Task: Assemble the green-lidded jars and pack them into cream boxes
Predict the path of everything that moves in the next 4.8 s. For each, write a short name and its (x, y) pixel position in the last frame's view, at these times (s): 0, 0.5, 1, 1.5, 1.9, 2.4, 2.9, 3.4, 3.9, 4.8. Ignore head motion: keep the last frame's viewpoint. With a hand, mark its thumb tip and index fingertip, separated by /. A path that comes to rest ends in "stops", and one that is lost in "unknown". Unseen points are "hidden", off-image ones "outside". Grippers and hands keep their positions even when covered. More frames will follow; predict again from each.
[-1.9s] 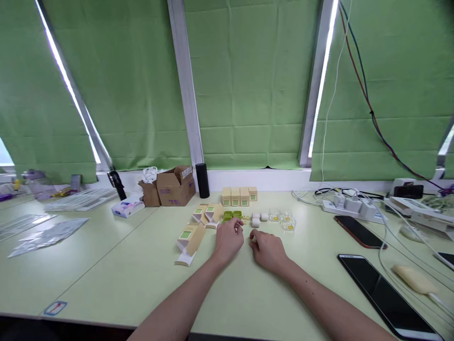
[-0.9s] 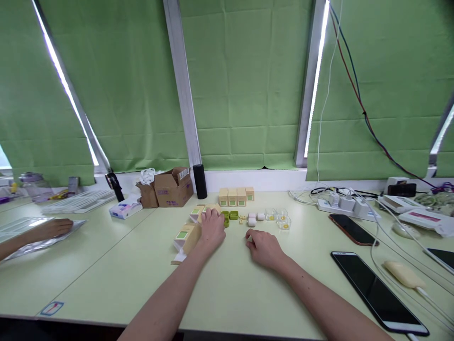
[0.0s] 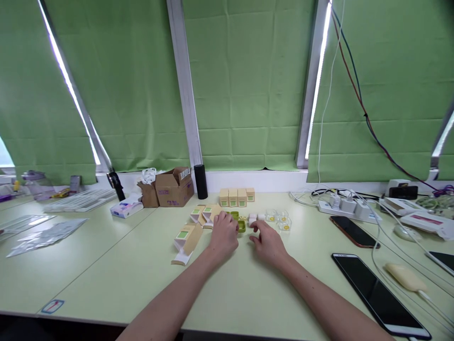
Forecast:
green square jar lid: (241, 225) (251, 226) (251, 223) (251, 220) (250, 221) (251, 224) (238, 217) (233, 214) (233, 214) (241, 220)
left hand: (235, 231)/(239, 233) (242, 230)/(248, 226) (243, 227)/(248, 219) (247, 224)/(247, 215) (245, 222)/(246, 228) (241, 228)/(253, 215) (239, 224)/(237, 210) (236, 221)/(230, 209) (236, 220)/(231, 208) (241, 228)/(239, 213)
right hand: (255, 237)/(252, 230) (255, 231)/(253, 217) (254, 229)/(256, 216) (254, 230)/(256, 215) (254, 228)/(251, 214) (251, 229)/(254, 220) (253, 235)/(249, 230) (245, 241)/(240, 231) (245, 233)/(240, 230) (258, 220)/(255, 219)

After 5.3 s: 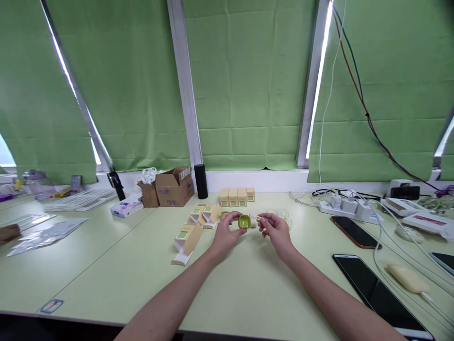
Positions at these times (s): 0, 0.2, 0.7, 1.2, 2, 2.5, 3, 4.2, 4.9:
small yellow lid insert: (258, 219) (258, 220) (253, 223) (250, 226) (250, 228) (249, 224) (250, 225) hidden hidden
left hand: (244, 230)/(242, 216) (245, 232)/(244, 217) (248, 234)/(247, 220) (249, 234)/(249, 220) (250, 236)/(251, 221) (247, 231)/(248, 215) (251, 233)/(249, 217) (250, 222)/(249, 226) (247, 224)/(249, 228)
right hand: (260, 217)/(259, 218) (256, 222)/(257, 219) (257, 226)/(251, 224) (256, 226)/(252, 227) (255, 227)/(251, 230) (258, 230)/(250, 223) (255, 233)/(249, 216) (257, 230)/(253, 219) (256, 231)/(252, 218)

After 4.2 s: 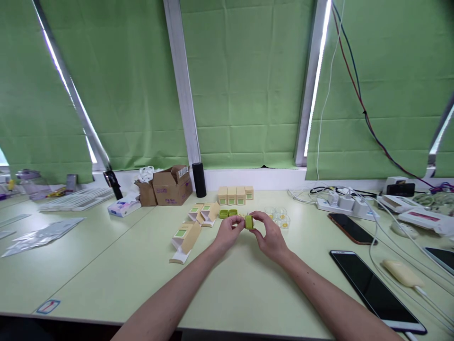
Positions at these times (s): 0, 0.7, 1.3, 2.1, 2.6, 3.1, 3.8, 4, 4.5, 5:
green square jar lid: (249, 222) (248, 222) (247, 222) (250, 221) (247, 221) (247, 221) (248, 219) (252, 215) (251, 222) (238, 218)
left hand: (249, 220)/(248, 224) (245, 222)/(247, 226) (242, 223)/(243, 226) (237, 226)/(239, 216) (245, 229)/(247, 217) (245, 227)/(246, 216) (246, 226)/(247, 214) (244, 228)/(246, 211) (247, 232)/(252, 214) (238, 226)/(237, 212)
right hand: (255, 228)/(251, 217) (254, 228)/(251, 216) (253, 229)/(250, 216) (256, 228)/(249, 220) (255, 227)/(245, 223) (254, 226)/(244, 222) (253, 227)/(245, 223) (256, 220)/(253, 218) (257, 216)/(256, 226) (259, 222)/(257, 221)

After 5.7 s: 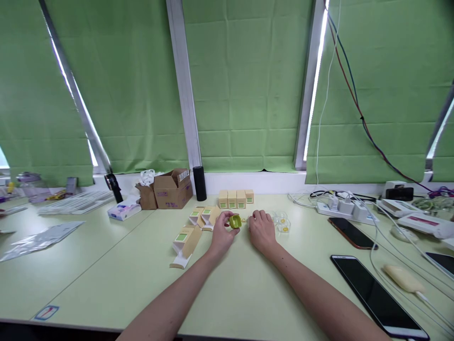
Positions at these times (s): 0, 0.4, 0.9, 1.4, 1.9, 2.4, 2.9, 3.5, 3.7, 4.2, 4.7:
green square jar lid: (235, 222) (234, 219) (236, 221) (237, 222) (240, 223) (244, 226) (246, 228) (246, 228) (246, 225) stops
left hand: (238, 230)/(233, 217) (237, 227)/(232, 214) (238, 229)/(235, 215) (238, 231)/(237, 216) (240, 232)/(240, 218) (244, 235)/(246, 221) (247, 237)/(246, 222) (248, 235)/(248, 221) (249, 233)/(249, 218) (245, 223)/(248, 220) (249, 225)/(253, 222)
right hand: (254, 226)/(251, 224) (254, 214)/(253, 218) (257, 219)/(259, 218) (252, 230)/(254, 223) (251, 224)/(251, 220) (250, 225)/(247, 223) (250, 224)/(248, 228) (250, 223)/(246, 221) (250, 222)/(247, 221) (250, 232)/(246, 220) (253, 230)/(246, 220)

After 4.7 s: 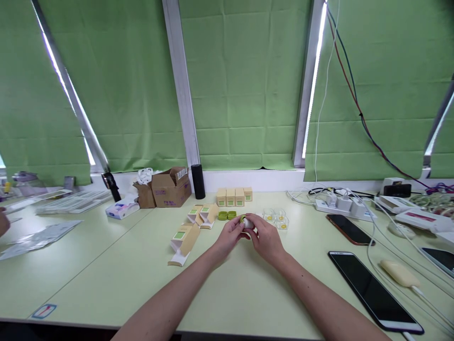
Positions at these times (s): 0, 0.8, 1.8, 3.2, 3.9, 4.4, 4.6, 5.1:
green square jar lid: (244, 221) (242, 221) (243, 220) (245, 220) (248, 219) (248, 223) (246, 223) (234, 212)
left hand: (247, 223)/(251, 220) (247, 223)/(249, 219) (248, 222)/(248, 216) (250, 223)/(251, 218) (233, 217)/(237, 224) (245, 232)/(251, 214) (244, 228)/(246, 214) (239, 216)/(236, 212)
right hand: (251, 227)/(244, 217) (248, 229)/(242, 218) (250, 228)/(242, 217) (250, 229)/(247, 215) (253, 214)/(253, 217) (254, 215)/(251, 224) (254, 215)/(251, 225) (283, 220)/(280, 213)

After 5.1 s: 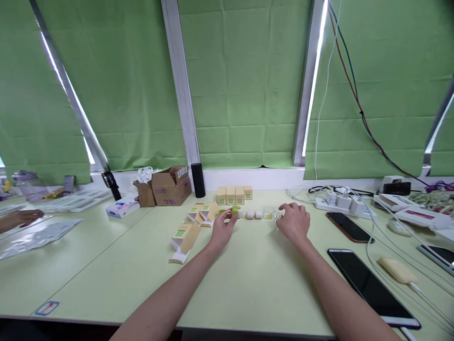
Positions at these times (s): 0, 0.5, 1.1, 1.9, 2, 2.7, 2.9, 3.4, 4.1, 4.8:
green square jar lid: (233, 210) (232, 210) (231, 210) (231, 210) (232, 210) (238, 216) (239, 217) (242, 218) (245, 221) (246, 219)
clear square jar with yellow label: (279, 220) (262, 226) (258, 224) (253, 220) (251, 219) (249, 219) (249, 220) (249, 221) (247, 226) (247, 225)
left hand: (238, 214)/(236, 211) (236, 212)/(236, 213) (234, 211)/(235, 215) (233, 211)/(236, 217) (234, 211)/(237, 217) (241, 216)/(241, 220) (242, 217)/(243, 221) (244, 219)/(244, 220) (245, 222)/(244, 217) (246, 225)/(243, 214)
right hand: (283, 218)/(279, 211) (268, 229)/(264, 229) unknown

